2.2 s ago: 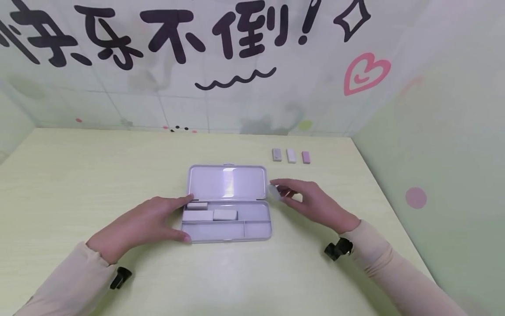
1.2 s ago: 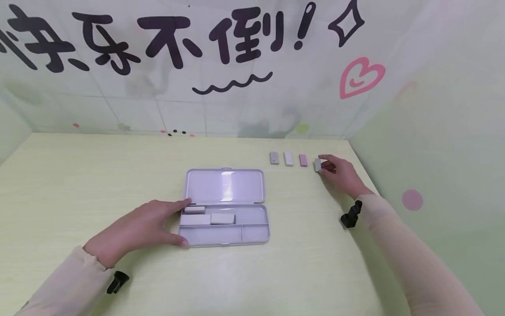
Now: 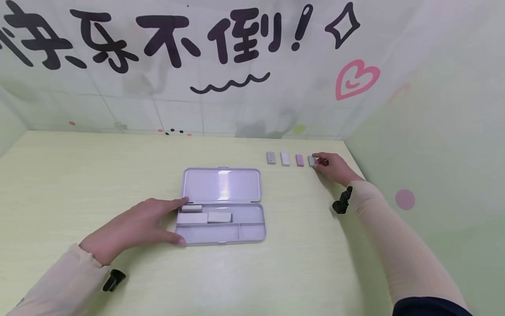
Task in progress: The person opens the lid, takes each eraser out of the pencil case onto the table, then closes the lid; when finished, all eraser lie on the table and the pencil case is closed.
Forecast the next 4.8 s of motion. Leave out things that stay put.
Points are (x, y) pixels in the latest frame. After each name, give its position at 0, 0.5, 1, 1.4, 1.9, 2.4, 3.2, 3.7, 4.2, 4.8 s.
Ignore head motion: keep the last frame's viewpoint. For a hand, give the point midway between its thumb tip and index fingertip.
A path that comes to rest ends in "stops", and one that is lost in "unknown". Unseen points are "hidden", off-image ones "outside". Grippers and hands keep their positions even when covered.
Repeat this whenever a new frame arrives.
right hand: (315, 161) (315, 161) (307, 156) (263, 181) (222, 216) (216, 220) (215, 221) (216, 221) (220, 218) (226, 214)

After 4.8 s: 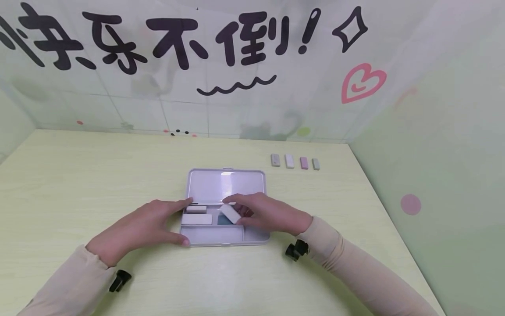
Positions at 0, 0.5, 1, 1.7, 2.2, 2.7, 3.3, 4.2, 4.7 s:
thick white eraser: (230, 213) (245, 198) (282, 176) (325, 165) stops
right hand: (230, 216) (246, 201) (284, 177) (328, 166) (333, 164) (332, 165) (331, 166) (333, 166) (331, 159)

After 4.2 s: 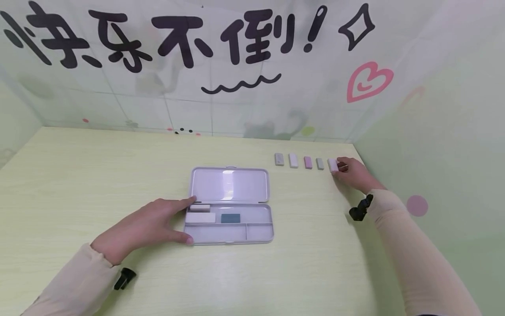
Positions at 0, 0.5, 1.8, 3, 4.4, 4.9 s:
dark blue eraser: (230, 218) (230, 218) (230, 218) (231, 220) (239, 209) (256, 188)
right hand: (338, 166) (336, 159) (237, 217) (230, 223) (240, 211) (257, 191)

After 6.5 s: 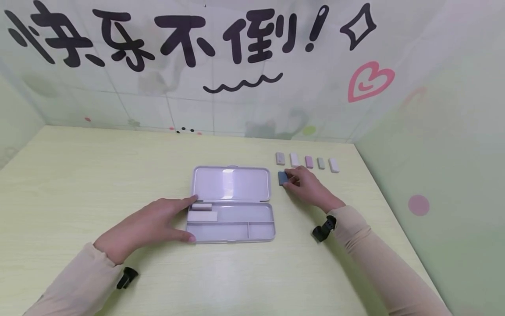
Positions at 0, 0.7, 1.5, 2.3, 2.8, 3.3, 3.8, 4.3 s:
long white eraser: (202, 216) (202, 216) (202, 216) (202, 216) (197, 218) (203, 220) (212, 215) (243, 193)
right hand: (286, 178) (283, 171) (221, 214) (203, 215) (196, 217) (204, 219) (211, 215) (242, 196)

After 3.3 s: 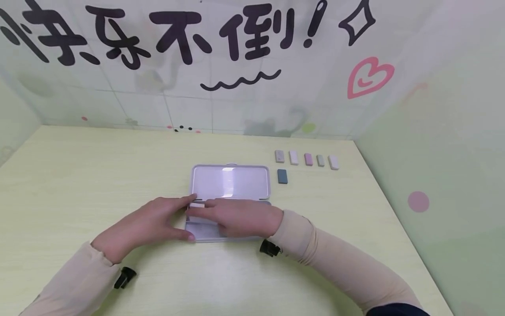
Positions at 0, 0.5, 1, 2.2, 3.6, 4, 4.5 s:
long white eraser: (201, 219) (210, 215) (241, 192) (296, 176) stops
right hand: (203, 218) (210, 214) (241, 195) (299, 176) (301, 178) (302, 173) (246, 185)

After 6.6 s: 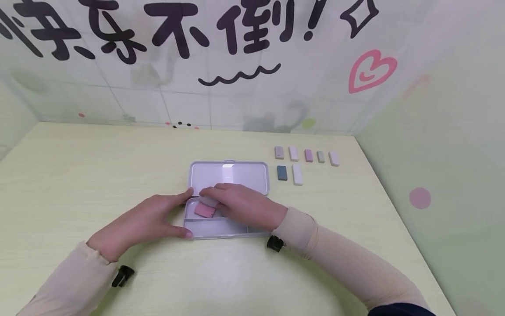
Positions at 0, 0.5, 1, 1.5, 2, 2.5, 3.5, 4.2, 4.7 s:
short white eraser: (208, 201) (233, 194) (279, 180) (306, 176) (313, 176) stops
right hand: (206, 202) (235, 196) (282, 181) (312, 175) (318, 176) (320, 178) (320, 176) (280, 181) (237, 201)

